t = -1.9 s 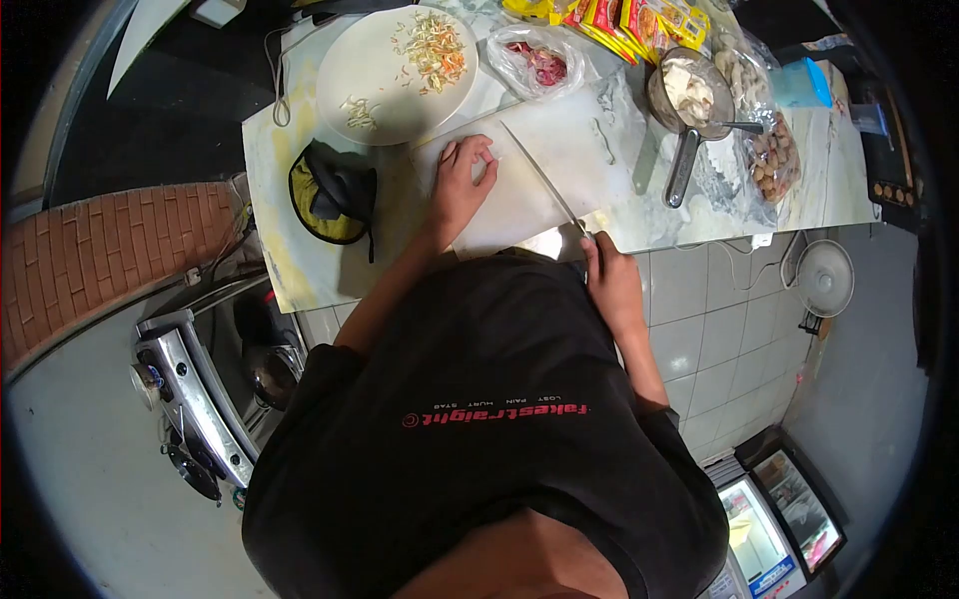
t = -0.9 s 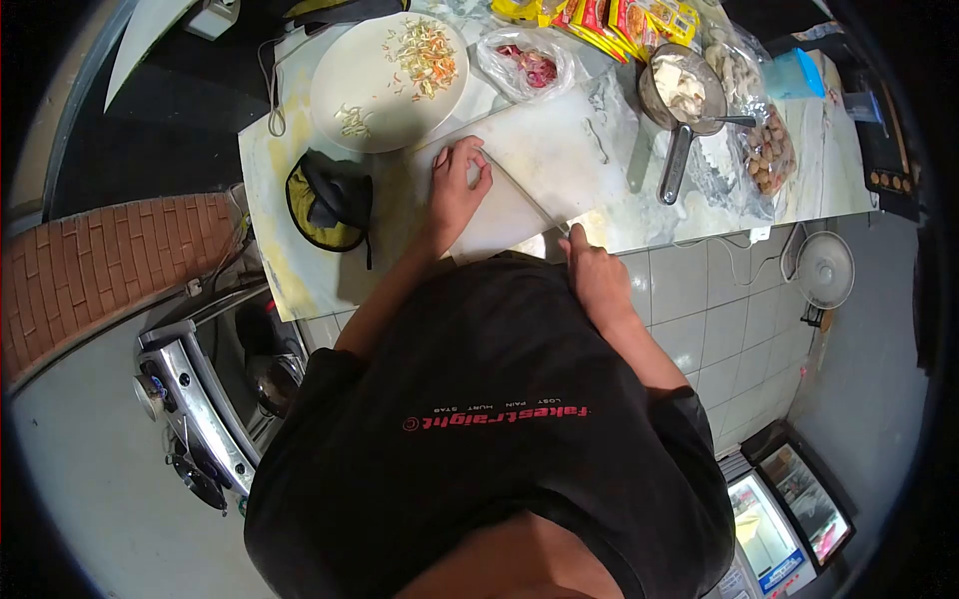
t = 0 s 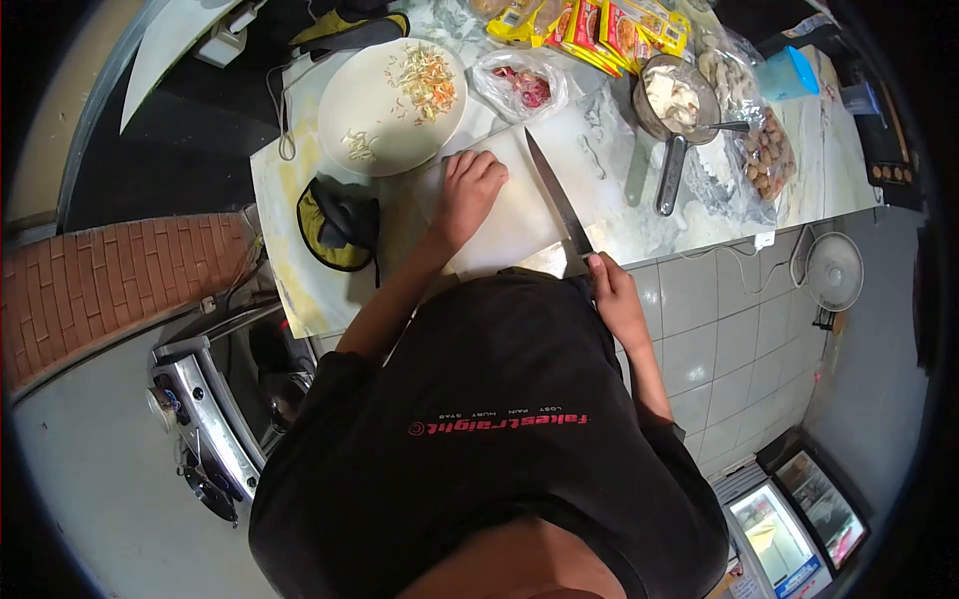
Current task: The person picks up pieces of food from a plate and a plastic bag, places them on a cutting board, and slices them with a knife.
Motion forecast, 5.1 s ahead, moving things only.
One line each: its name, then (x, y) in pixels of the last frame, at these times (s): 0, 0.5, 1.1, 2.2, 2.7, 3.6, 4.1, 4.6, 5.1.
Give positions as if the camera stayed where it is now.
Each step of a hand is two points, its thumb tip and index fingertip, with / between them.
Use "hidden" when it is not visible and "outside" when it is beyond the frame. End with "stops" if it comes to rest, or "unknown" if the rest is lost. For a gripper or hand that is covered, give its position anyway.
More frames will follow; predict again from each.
kitchen knife: (566, 211) (591, 204) (588, 209) (583, 206) (581, 207) (565, 202) stops
left hand: (503, 175)/(503, 171) (524, 70)/(521, 63) (534, 79)/(528, 69) (533, 88)/(532, 74) (514, 100)/(503, 91) (368, 139)/(365, 130) (403, 77)/(400, 70) (401, 81)/(396, 74) (393, 63)/(392, 62)

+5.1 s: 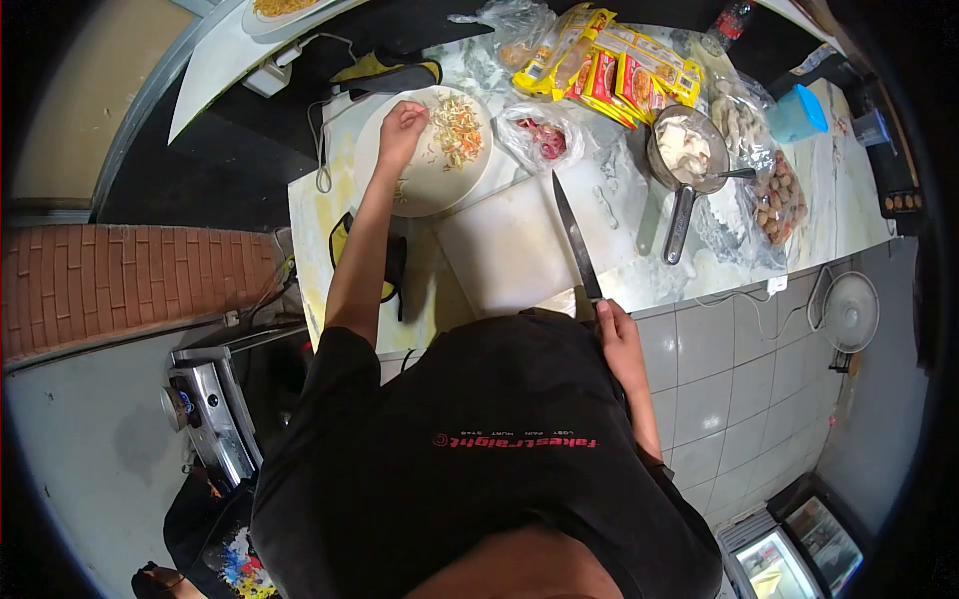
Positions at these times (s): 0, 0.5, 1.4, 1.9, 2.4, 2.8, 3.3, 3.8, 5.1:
kitchen knife: (580, 252) (577, 250) (579, 250) (580, 252) (584, 252) (582, 251) (583, 252) (581, 252) (576, 281)
pale vegetable sliver: hidden hidden hidden hidden hidden hidden hidden (439, 120) (528, 211)
left hand: (426, 110)/(424, 108) (425, 103)/(426, 103) (445, 112)/(448, 102) (441, 105)/(447, 99) (448, 103)/(454, 98) (433, 112)/(441, 91) (444, 114)/(441, 101) (424, 120)/(444, 110) (522, 214)/(525, 187)
right hand: (602, 297)/(597, 319) (600, 296)/(594, 317) (601, 295)/(598, 318) (602, 298)/(599, 320) (605, 300)/(601, 321) (603, 297)/(599, 319) (602, 298)/(598, 320) (601, 299)/(599, 319) (603, 324)/(609, 335)

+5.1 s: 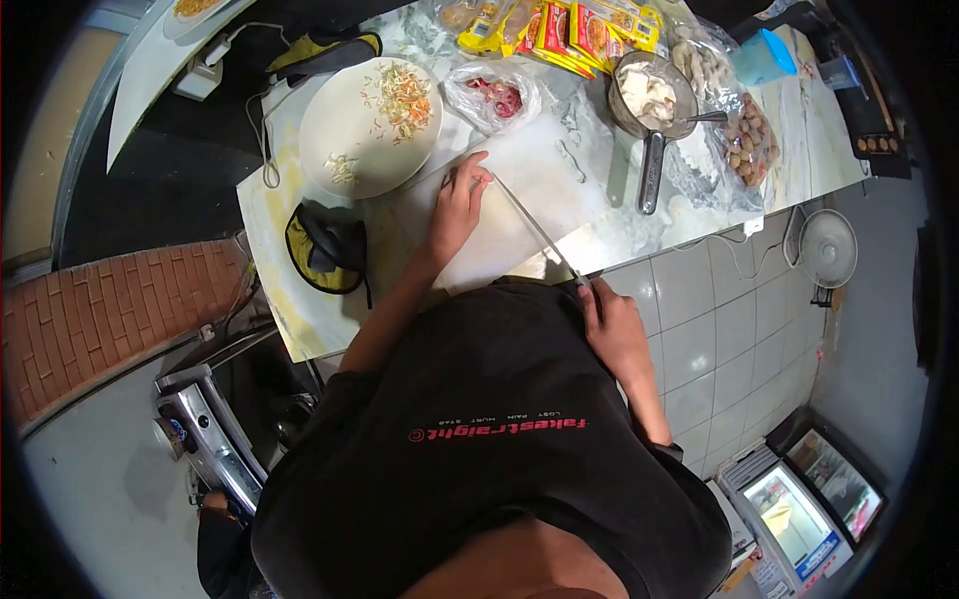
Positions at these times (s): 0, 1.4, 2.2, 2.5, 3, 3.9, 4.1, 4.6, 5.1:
kitchen knife: (548, 243) (542, 235) (557, 230) (563, 223) (571, 218) (553, 215) (558, 218) (552, 224) (559, 211)
left hand: (483, 179)/(482, 150) (484, 182)/(482, 150) (500, 182)/(497, 165) (503, 172)/(501, 166) (484, 81)/(484, 81) (484, 190)/(482, 182) (472, 182)/(471, 179) (334, 166)/(336, 162) (457, 193)/(435, 167)
right hand: (584, 285)/(591, 295) (576, 276)/(589, 285) (592, 274)/(591, 284) (596, 269)/(592, 283) (603, 266)/(596, 282) (590, 265)/(591, 280) (593, 269)/(591, 280) (587, 277)/(583, 286) (592, 264)/(588, 274)

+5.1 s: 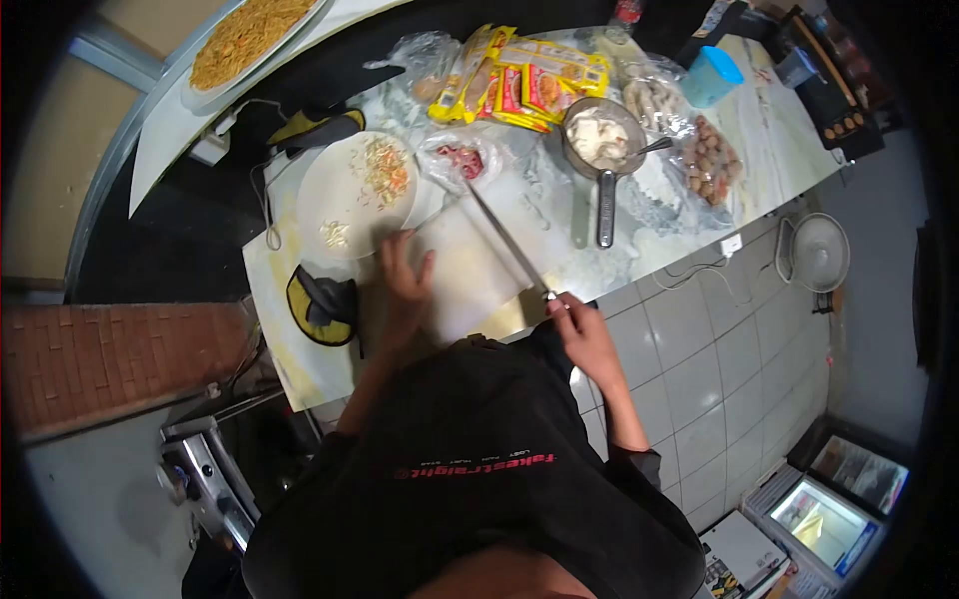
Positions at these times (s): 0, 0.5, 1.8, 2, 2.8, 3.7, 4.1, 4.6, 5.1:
kitchen knife: (518, 255) (519, 245) (499, 238) (499, 238) (511, 264) (514, 286) (508, 286) (518, 285) (519, 286)
white cutting board: (470, 261) (501, 243) (479, 248) stops
pale vegetable sliver: hidden hidden hidden hidden (435, 197) (464, 233) stops
left hand: (431, 249)/(411, 227) (445, 243)/(424, 223) (356, 153)/(353, 147) (358, 154)/(355, 148) (433, 207)/(427, 186) (463, 242)/(459, 221) (462, 243)/(459, 221) (456, 240)/(449, 229) (469, 238)/(467, 232)
right hand: (552, 298)/(553, 309) (564, 270)/(563, 275) (532, 285)/(530, 304) (534, 286)/(532, 306) (543, 307)/(543, 323) (546, 324)/(556, 335) stops

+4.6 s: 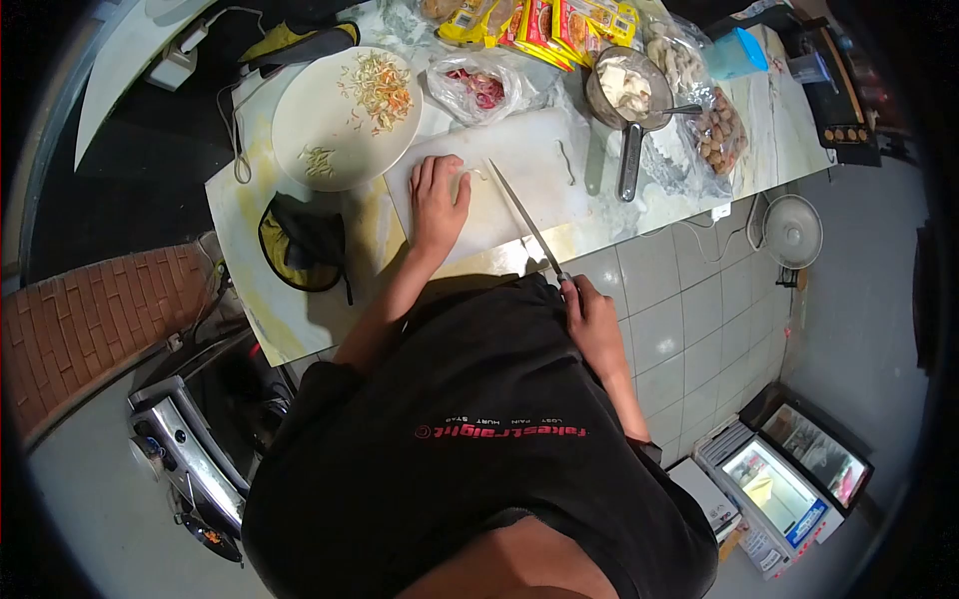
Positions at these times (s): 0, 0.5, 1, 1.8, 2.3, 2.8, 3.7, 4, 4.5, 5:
kitchen knife: (535, 229) (537, 231) (528, 229) (529, 229) (538, 221) (562, 217) (553, 219) (546, 213) (535, 208) (538, 202)
left hand: (468, 174)/(462, 162) (481, 172)/(478, 166) (480, 172)/(479, 169) (481, 172)/(476, 171) (482, 177)/(476, 173) (502, 166)/(500, 159) (450, 126)/(449, 106) (483, 186)/(483, 175) (325, 149)/(325, 142) (354, 80)/(349, 73)
right hand: (567, 278)/(569, 290) (568, 279)/(571, 292) (562, 276)/(566, 288) (562, 274)/(567, 286) (572, 265)/(577, 277) (592, 268)/(585, 287) (583, 276)/(575, 291) (579, 271)/(570, 286) (572, 263)/(566, 280) (574, 257)/(567, 277)

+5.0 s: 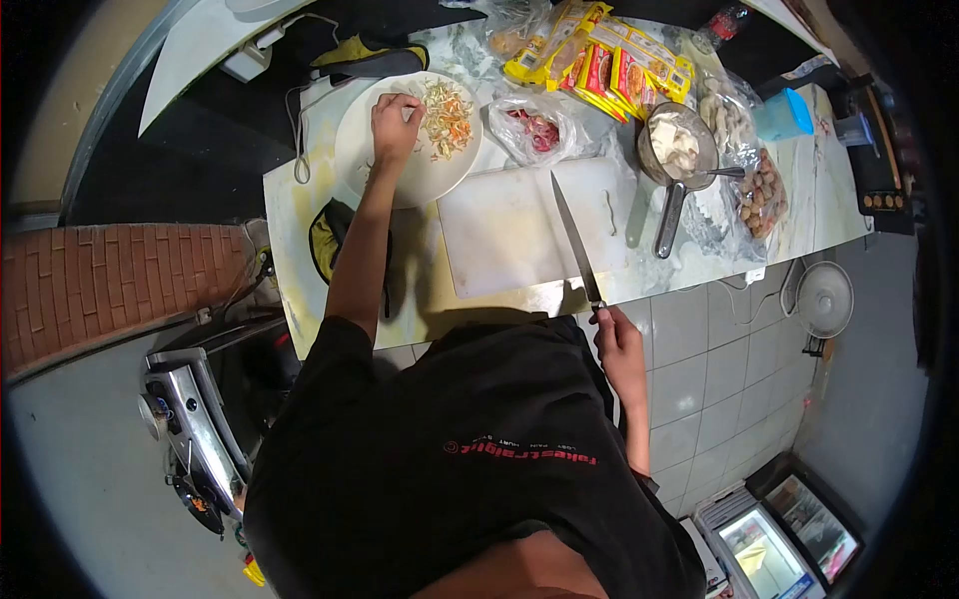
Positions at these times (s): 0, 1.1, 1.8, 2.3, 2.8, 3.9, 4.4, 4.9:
kitchen knife: (578, 249) (587, 266) (556, 256) (554, 249) (579, 252) (590, 253) (580, 244) (570, 242)
pale vegetable sliver: (418, 108) (524, 205) (522, 202) (523, 201) (520, 200) (523, 206) hidden hidden
left hand: (419, 104)/(416, 96) (522, 213)/(514, 192) (518, 207)/(518, 201) (518, 206)/(517, 200) (520, 202)/(517, 191) (513, 158)/(517, 142) (499, 194)/(502, 171) (379, 173)/(381, 161)
right hand: (604, 305)/(595, 324) (608, 318)/(602, 331) (581, 306)/(586, 318) (580, 301)/(588, 311) (601, 305)/(602, 316) (606, 309)/(600, 319) (599, 305)/(595, 313) (595, 297)/(590, 314)

